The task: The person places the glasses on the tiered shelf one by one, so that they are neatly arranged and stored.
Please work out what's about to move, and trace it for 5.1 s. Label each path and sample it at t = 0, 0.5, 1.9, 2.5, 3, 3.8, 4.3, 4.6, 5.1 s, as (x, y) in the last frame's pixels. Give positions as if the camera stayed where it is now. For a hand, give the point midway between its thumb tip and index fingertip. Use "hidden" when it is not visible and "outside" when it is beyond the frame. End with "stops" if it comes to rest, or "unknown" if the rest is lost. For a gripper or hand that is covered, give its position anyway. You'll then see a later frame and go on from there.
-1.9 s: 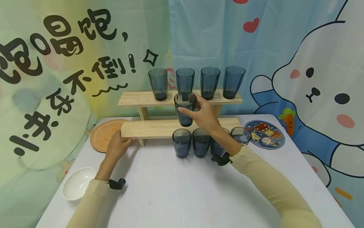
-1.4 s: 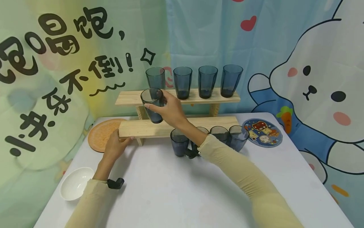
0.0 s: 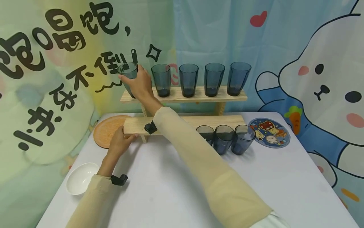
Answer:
right hand: (135, 70) (136, 71) (140, 74) (140, 75) (145, 84) (211, 112) (252, 129) (250, 133) (249, 133)

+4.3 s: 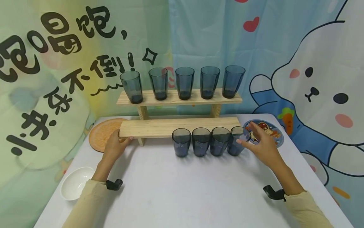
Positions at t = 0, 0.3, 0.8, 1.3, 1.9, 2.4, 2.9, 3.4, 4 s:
dark blue drinking glass: (238, 141) (238, 141) (238, 141) (246, 129) (240, 113) (234, 114) stops
right hand: (247, 130) (245, 134) (244, 134) (252, 122) (245, 107) (238, 107) (238, 107) (241, 106) (240, 122)

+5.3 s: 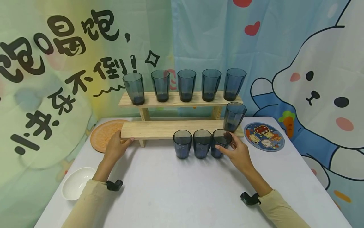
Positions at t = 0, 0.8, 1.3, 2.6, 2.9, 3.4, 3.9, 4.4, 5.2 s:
dark blue drinking glass: (220, 144) (225, 139) (227, 127) (208, 116) stops
right hand: (224, 137) (229, 132) (231, 121) (212, 109) (211, 110) (213, 110) (217, 122) (208, 136) (206, 137)

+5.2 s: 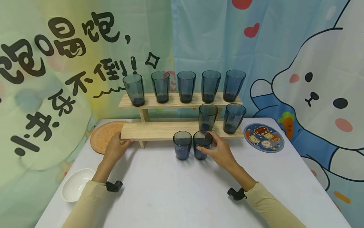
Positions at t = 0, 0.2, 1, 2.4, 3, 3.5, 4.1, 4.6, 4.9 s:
dark blue drinking glass: (202, 145) (202, 147) (206, 135) (180, 116) stops
right hand: (206, 138) (207, 139) (210, 127) (184, 107) (183, 109) (184, 109) (186, 125) (187, 137) (187, 137)

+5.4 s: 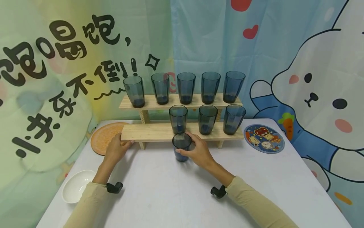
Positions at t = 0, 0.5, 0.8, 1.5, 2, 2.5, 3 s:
dark blue drinking glass: (182, 148) (174, 147) (166, 143) (148, 125) (148, 120) stops
right hand: (186, 139) (178, 139) (170, 135) (152, 116) (151, 110) stops

